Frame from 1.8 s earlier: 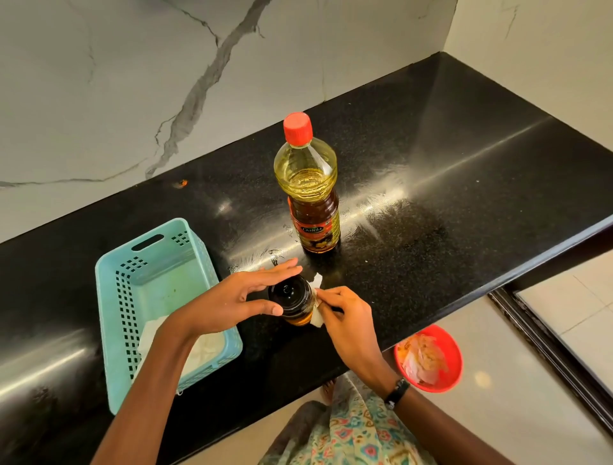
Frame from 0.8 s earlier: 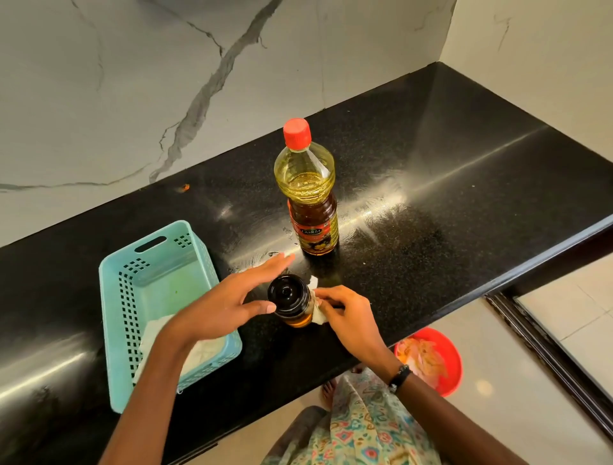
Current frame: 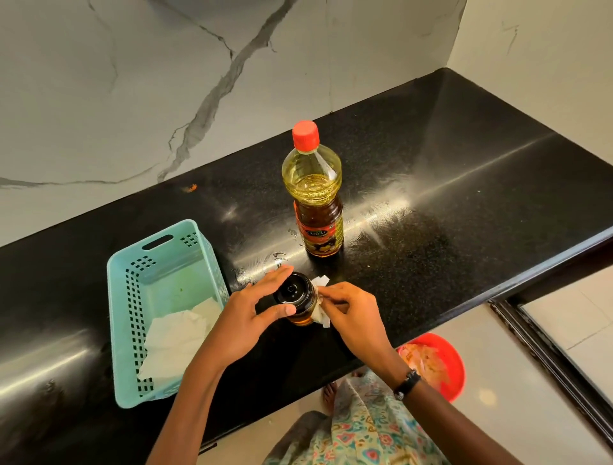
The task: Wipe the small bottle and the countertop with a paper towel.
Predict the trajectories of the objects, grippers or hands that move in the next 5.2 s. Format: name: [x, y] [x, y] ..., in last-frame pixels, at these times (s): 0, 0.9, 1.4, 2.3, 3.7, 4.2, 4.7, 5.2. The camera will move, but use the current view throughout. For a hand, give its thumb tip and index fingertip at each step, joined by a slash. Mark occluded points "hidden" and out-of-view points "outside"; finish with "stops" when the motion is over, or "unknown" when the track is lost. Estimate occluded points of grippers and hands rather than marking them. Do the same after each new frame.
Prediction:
small bottle with black cap: [299, 300] [302, 299] [300, 298] [299, 300] [285, 289] [293, 293] [296, 292] [299, 293]
small crumpled paper towel: [321, 303] [318, 291] [321, 293] [322, 298] [270, 290] [280, 297] [280, 299] [277, 291]
left hand: [295, 307]/[294, 262] [291, 306]/[312, 266] [286, 305]/[313, 269] [284, 304]/[312, 267] [280, 297]/[273, 293] [288, 296]/[274, 306] [289, 296]/[273, 308] [289, 293]/[272, 273]
right hand: [322, 297]/[315, 285] [320, 286]/[311, 273] [322, 289]/[315, 277] [323, 288]/[312, 278] [297, 258]/[279, 286] [298, 247]/[285, 291] [287, 246]/[282, 296] [285, 256]/[275, 277]

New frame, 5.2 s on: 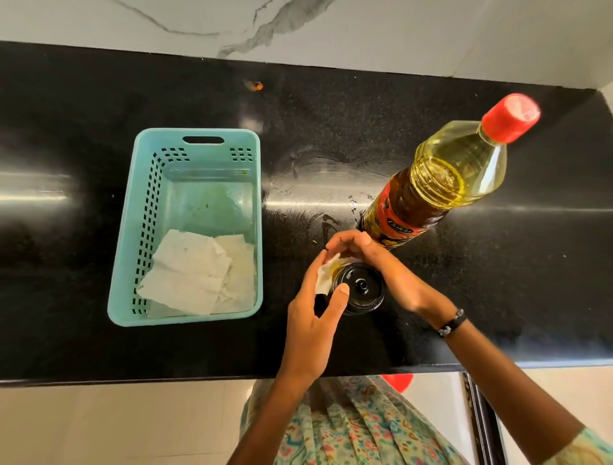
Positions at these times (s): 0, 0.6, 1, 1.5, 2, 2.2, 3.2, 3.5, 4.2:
small bottle with black cap: [356, 289] [359, 296] [354, 298] [354, 300] [354, 302] [355, 300] [359, 315] [359, 315] [360, 309]
small crumpled paper towel: [329, 271] [338, 284] [330, 300] [332, 312] [338, 321] [335, 314] [345, 272] [348, 272] [345, 281]
left hand: [348, 285]/[331, 248] [335, 316]/[334, 276] [339, 333]/[328, 290] [359, 333]/[338, 296] [372, 340]/[339, 306] [361, 343]/[332, 303] [347, 277]/[345, 252] [349, 272]/[351, 261] [347, 277]/[356, 250]
right hand: [357, 238]/[328, 252] [374, 294]/[354, 256] [374, 294]/[354, 257] [375, 292]/[353, 258] [376, 291]/[353, 258] [377, 290]/[353, 259] [377, 296]/[356, 254] [377, 297]/[355, 253] [348, 315]/[363, 245]

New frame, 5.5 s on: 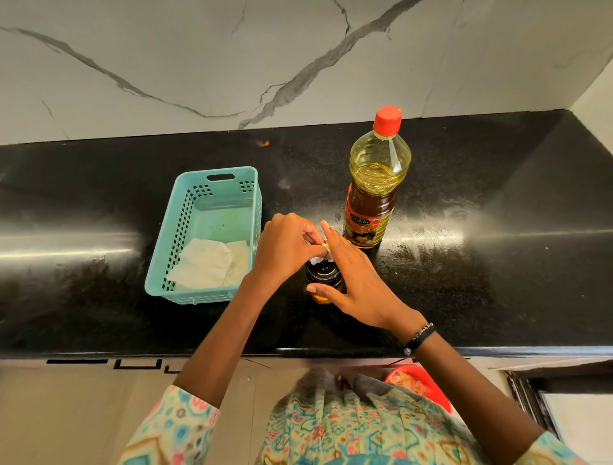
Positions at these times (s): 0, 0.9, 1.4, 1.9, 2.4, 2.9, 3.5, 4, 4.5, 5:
small crumpled paper towel: [323, 252] [311, 268] [343, 243] [321, 263] [322, 270] [323, 263] [324, 263] [338, 253] [329, 266] [322, 265]
left hand: [330, 247]/[325, 241] [320, 270]/[309, 261] [323, 279]/[307, 248] [333, 275]/[318, 242] stops
right hand: [308, 283]/[326, 223] [318, 289]/[329, 228] [346, 243]/[349, 232] [328, 264]/[319, 263] [314, 255]/[318, 255] [325, 253]/[312, 254] [323, 260]/[315, 256] [347, 250]/[334, 242] [329, 259]/[332, 236] [321, 258]/[325, 244]

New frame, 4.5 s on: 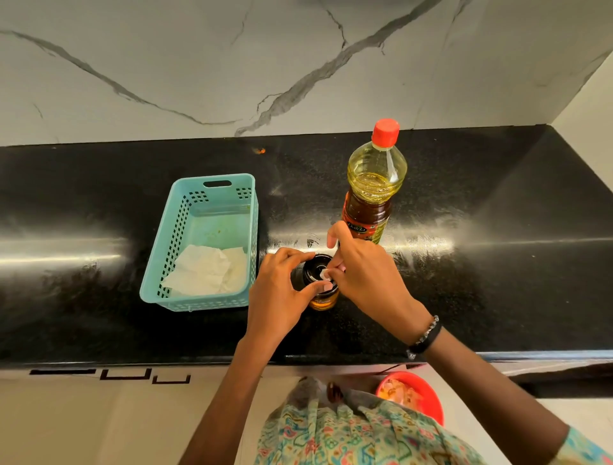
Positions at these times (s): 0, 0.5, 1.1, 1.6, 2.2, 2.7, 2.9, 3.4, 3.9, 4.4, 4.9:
small bottle with black cap: [322, 285] [323, 285] [322, 280] [320, 277] [317, 274] [315, 273] [316, 272] [315, 274] [306, 255] [291, 173] [303, 177]
small crumpled paper towel: [328, 273] [321, 271] [344, 277] [341, 270] [334, 267] [324, 282] [328, 295] [340, 272] [328, 246] [314, 190] [320, 195]
left hand: [331, 282]/[314, 250] [332, 281]/[314, 250] [328, 280]/[314, 251] [324, 278]/[318, 245] [314, 274]/[319, 243] [314, 275]/[319, 243] [315, 274]/[320, 241] [332, 294]/[298, 247] [325, 267]/[307, 240] [311, 177]/[288, 169] [318, 183]/[298, 174]
right hand: [327, 266]/[331, 243] [320, 265]/[324, 251] [346, 273]/[340, 267] [344, 266]/[339, 258] [333, 262]/[326, 256] [330, 281]/[330, 277] [332, 294]/[333, 291] [322, 299]/[329, 267] [315, 273]/[316, 245] [302, 204]/[309, 182] [307, 207]/[313, 191]

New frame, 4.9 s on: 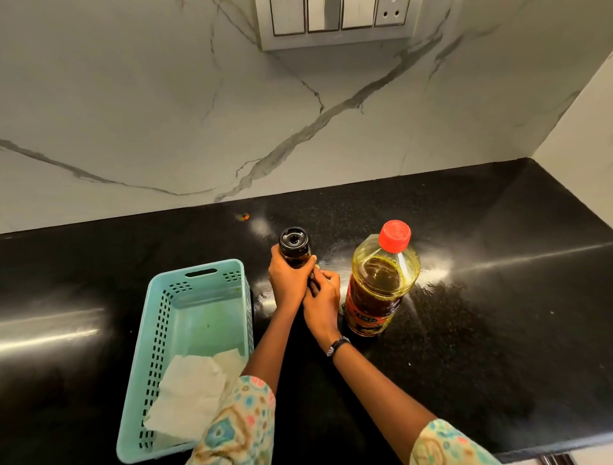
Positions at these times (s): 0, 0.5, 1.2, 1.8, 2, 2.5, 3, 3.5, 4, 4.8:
large oil bottle with red cap: [379, 280] [379, 280] [377, 270] [361, 208] [361, 214] stops
small crumpled paper towel: [317, 269] [366, 350] hidden hidden hidden [409, 224] [425, 354] [425, 391] [428, 411] [418, 406]
left hand: [314, 257]/[290, 249] [336, 320]/[306, 289] [400, 284]/[372, 241] [383, 215]/[354, 182] [382, 219]/[353, 189] [356, 244]/[322, 214] [313, 414]/[302, 389] [297, 427]/[297, 406] [299, 415]/[299, 397] [296, 415]/[298, 400]
right hand: [305, 285]/[308, 265] [359, 368]/[359, 353] [383, 285]/[388, 247] [370, 219]/[374, 186] [372, 224]/[372, 192] [406, 231]/[407, 213] [426, 360]/[428, 361] [432, 389]/[433, 385] [428, 410]/[435, 406] [425, 413]/[424, 411]

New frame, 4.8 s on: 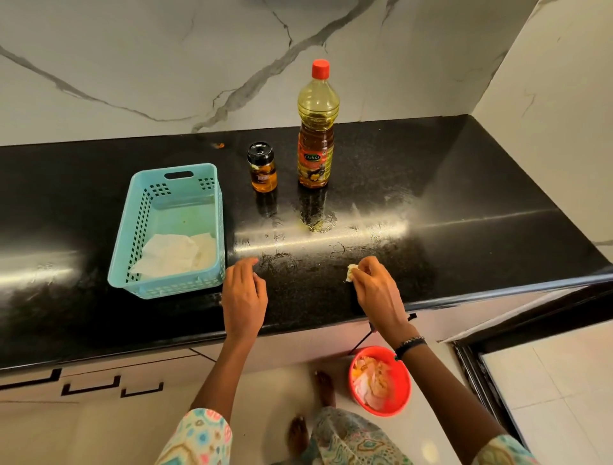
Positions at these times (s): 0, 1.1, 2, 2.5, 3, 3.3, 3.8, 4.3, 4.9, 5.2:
small crumpled paper towel: [351, 272] [345, 239] [335, 217] [325, 204] [319, 198] [326, 205] [312, 207] [296, 209] [282, 201] [257, 219]
right hand: [356, 277]/[356, 276] [318, 263]/[337, 239] [311, 238]/[333, 217] [305, 228]/[322, 207] [296, 223]/[315, 201] [308, 233]/[323, 208] [297, 235]/[309, 208] [283, 231]/[294, 210] [273, 222]/[279, 203] [257, 242]/[252, 220]

